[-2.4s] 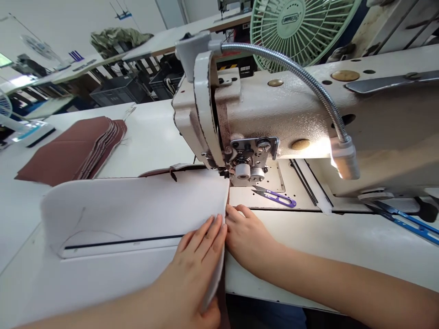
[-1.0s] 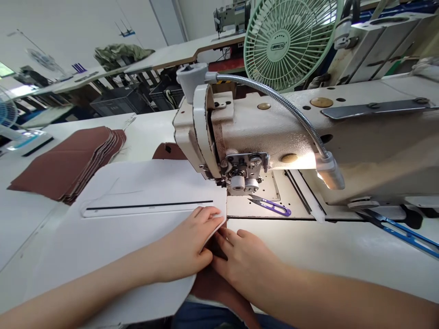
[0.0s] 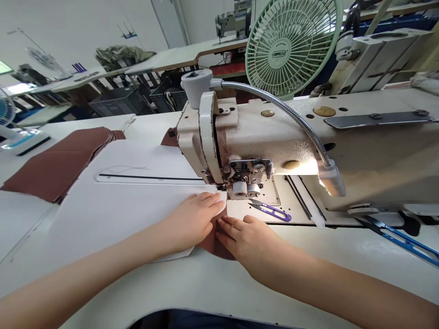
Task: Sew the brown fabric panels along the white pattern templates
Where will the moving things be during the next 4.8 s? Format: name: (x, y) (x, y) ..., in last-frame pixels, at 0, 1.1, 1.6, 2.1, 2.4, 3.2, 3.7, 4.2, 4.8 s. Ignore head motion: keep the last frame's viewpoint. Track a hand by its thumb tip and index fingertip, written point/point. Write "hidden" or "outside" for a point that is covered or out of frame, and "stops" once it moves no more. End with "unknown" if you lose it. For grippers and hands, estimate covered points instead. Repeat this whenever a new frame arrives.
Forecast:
white and brown layered panel with black zipper: (130, 196) (126, 183) (126, 200) (139, 202) (140, 200) (150, 192) (152, 190) (155, 191) (161, 192)
right hand: (240, 252)/(218, 232) (227, 217)/(219, 212) (230, 219)/(221, 212) (228, 217)/(222, 216) (228, 216)/(221, 216) (236, 208)/(224, 198) (232, 209)/(223, 203) (230, 210)/(222, 205) (229, 212)/(220, 208)

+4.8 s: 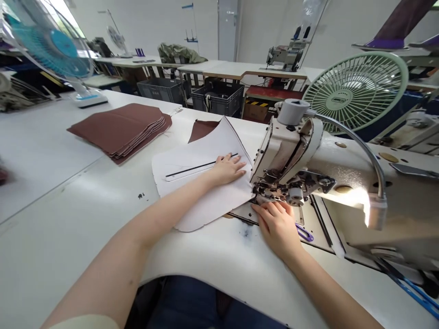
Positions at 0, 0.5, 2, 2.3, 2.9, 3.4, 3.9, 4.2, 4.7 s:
white and brown layered panel with black zipper: (202, 175) (129, 278) (169, 220) (160, 230) (160, 232) (163, 248) (191, 221) (192, 224) (189, 229)
white strip with black edge: hidden hidden (324, 214) (324, 212) outside (250, 291) (240, 264) (241, 263) (242, 272)
left hand: (244, 172)/(245, 165) (196, 249)/(212, 241) (237, 223)/(253, 228) (235, 229)/(254, 235) (257, 254)/(245, 236) (247, 232)/(243, 231) (238, 211)/(236, 211) (236, 216)/(238, 219) (247, 211)/(252, 210)
right hand: (261, 212)/(252, 206) (239, 231)/(223, 226) (311, 213)/(310, 214) (317, 218)/(326, 214) outside (268, 244)/(256, 236) (250, 230)/(243, 219) (248, 230)/(242, 219) (250, 230)/(244, 226)

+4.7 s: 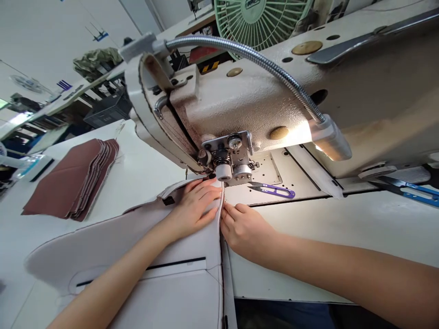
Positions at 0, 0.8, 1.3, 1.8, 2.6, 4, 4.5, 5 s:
white and brown layered panel with black zipper: (141, 274) (144, 277) (144, 278) (139, 274) (152, 253) (140, 217) (132, 205) (128, 194)
white strip with black edge: (228, 274) (234, 276) (234, 274) (232, 268) (226, 273) (224, 217) (223, 198) (222, 192)
left hand: (213, 207)/(220, 201) (216, 199)/(223, 194) (216, 201)/(223, 197) (234, 293)/(227, 219) (218, 272)/(233, 234) (217, 227)/(225, 205) (208, 221)/(217, 208) unknown
right hand: (225, 224)/(221, 221) (228, 217)/(226, 215) (229, 221)/(222, 214) (228, 241)/(223, 230) (230, 276)/(222, 265) (232, 241)/(228, 236) (228, 221)/(222, 216) (227, 206)/(221, 198)

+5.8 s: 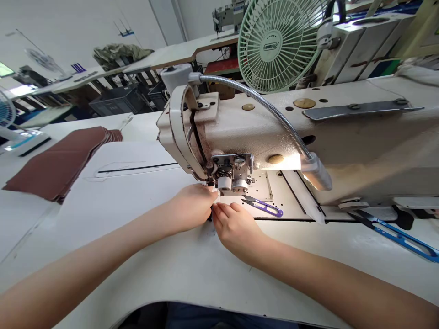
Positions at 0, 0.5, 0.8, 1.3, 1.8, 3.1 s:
white and brown layered panel with black zipper: (123, 192) (131, 197) (129, 198) (134, 195) (141, 188) (152, 190)
left hand: (204, 202)/(209, 206) (211, 198)/(213, 204) (202, 209)/(212, 208) (205, 200)/(214, 206) (206, 198)/(213, 204) (87, 206)/outside
right hand: (219, 219)/(214, 213) (220, 211)/(215, 210) (223, 214)/(216, 214) (226, 206)/(220, 207) (225, 200)/(219, 199) (220, 205)/(217, 204)

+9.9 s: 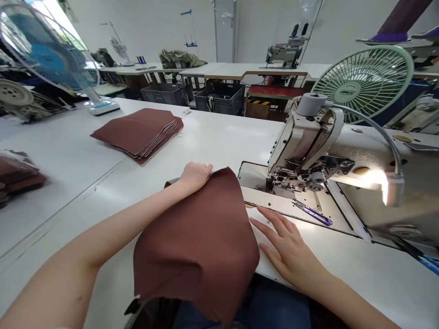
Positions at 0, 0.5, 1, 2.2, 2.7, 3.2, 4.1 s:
brown fabric piece with binder clips: (200, 242) (211, 210) (201, 214) (205, 233) (201, 233) (208, 246) (258, 216)
brown panel with white backing and zipper: (137, 130) (137, 130) (137, 130) (137, 130) (125, 155) (85, 237) (207, 233)
left hand: (209, 173)/(208, 173) (192, 236)/(202, 229) (177, 265)/(193, 267) (123, 156)/(120, 145) unknown
right hand: (258, 240)/(244, 222) (231, 203)/(227, 188) (232, 209)/(226, 194) (256, 217)/(237, 207) (255, 214)/(241, 202) (251, 228)/(240, 214) (248, 247)/(244, 234)

